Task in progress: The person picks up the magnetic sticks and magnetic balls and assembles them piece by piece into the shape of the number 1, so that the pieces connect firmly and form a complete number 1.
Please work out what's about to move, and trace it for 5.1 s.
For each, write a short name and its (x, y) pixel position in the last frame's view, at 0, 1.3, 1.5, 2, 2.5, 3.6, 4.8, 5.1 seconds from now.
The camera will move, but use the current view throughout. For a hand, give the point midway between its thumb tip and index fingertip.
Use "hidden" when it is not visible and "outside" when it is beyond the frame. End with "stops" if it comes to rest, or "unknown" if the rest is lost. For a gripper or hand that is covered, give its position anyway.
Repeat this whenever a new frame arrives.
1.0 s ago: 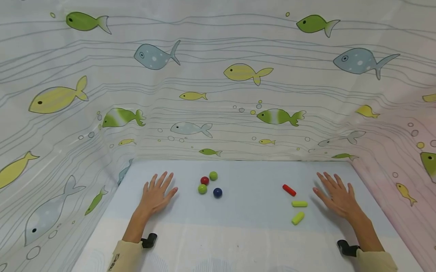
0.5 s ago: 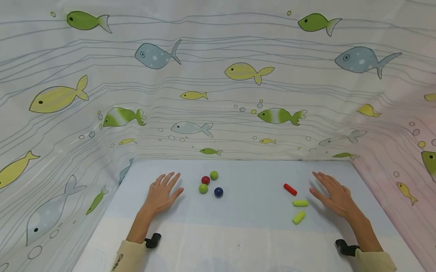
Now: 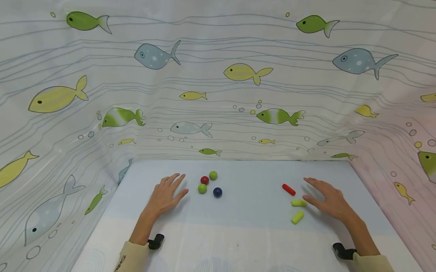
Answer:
yellow-green magnetic stick: (298, 217) (298, 217) (298, 217) (298, 217) (298, 217) (298, 217) (291, 215) (284, 213)
left hand: (182, 184) (195, 189) (198, 189) (205, 190) (211, 192) (216, 195) (218, 196) (221, 196)
right hand: (302, 189) (297, 206) (297, 208) (296, 214) (295, 216) (296, 219) (290, 217) (283, 216)

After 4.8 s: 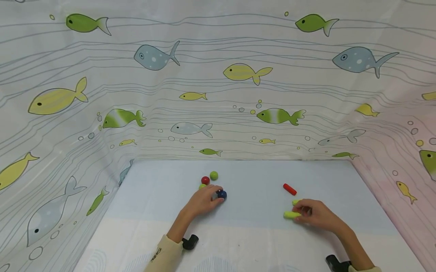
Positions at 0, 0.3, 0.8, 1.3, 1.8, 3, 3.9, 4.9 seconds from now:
dark blue magnetic ball: (222, 195) (225, 194) (229, 194) (234, 194) (237, 194) (239, 194) (242, 186) (240, 178)
yellow-green magnetic stick: (292, 215) (285, 213) (276, 209) (267, 204) (256, 202) (249, 201) (247, 196) (243, 188)
left hand: (219, 197) (221, 196) (226, 196) (230, 195) (233, 196) (236, 196) (236, 187) (235, 178)
right hand: (291, 217) (284, 216) (274, 212) (265, 207) (254, 205) (248, 205) (245, 202) (260, 197)

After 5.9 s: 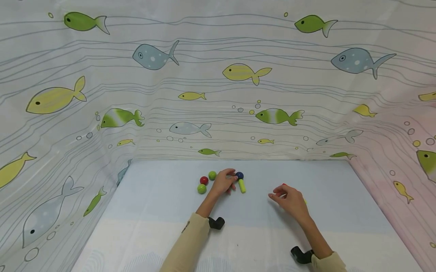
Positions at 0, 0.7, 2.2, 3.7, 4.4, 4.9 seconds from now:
left hand: (233, 175) (227, 176) (219, 183) (203, 186) (199, 189) (202, 192)
right hand: (269, 195) (264, 192) (236, 179) stops

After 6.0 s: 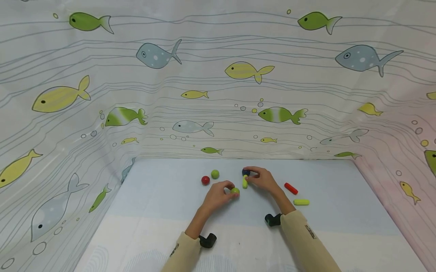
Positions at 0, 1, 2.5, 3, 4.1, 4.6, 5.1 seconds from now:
green magnetic ball: (236, 192) (243, 190) stops
right hand: (241, 175) (241, 175) (241, 176) (256, 177) (283, 193) (290, 199) (295, 204)

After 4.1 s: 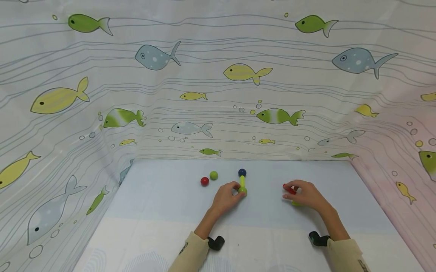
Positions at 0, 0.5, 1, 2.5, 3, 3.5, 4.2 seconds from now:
yellow-green magnetic stick: (297, 203) (297, 203) (300, 202) (274, 201) (263, 199) (256, 199) (249, 197)
right hand: (281, 194) (289, 199) (294, 205) (268, 203) (257, 202) (248, 201) (244, 199)

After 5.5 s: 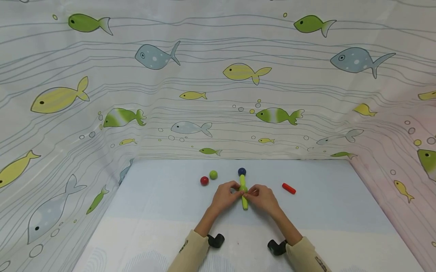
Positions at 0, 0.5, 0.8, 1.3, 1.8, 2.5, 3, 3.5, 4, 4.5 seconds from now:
green magnetic ball: (213, 175) (213, 175) (213, 175) (213, 175) (213, 175) (214, 174) (214, 174) (215, 174) (219, 178) (223, 180)
left hand: (238, 191) (238, 190) (238, 190) (237, 190) (229, 181) (212, 173) (210, 173) (211, 174) (215, 178) (220, 181)

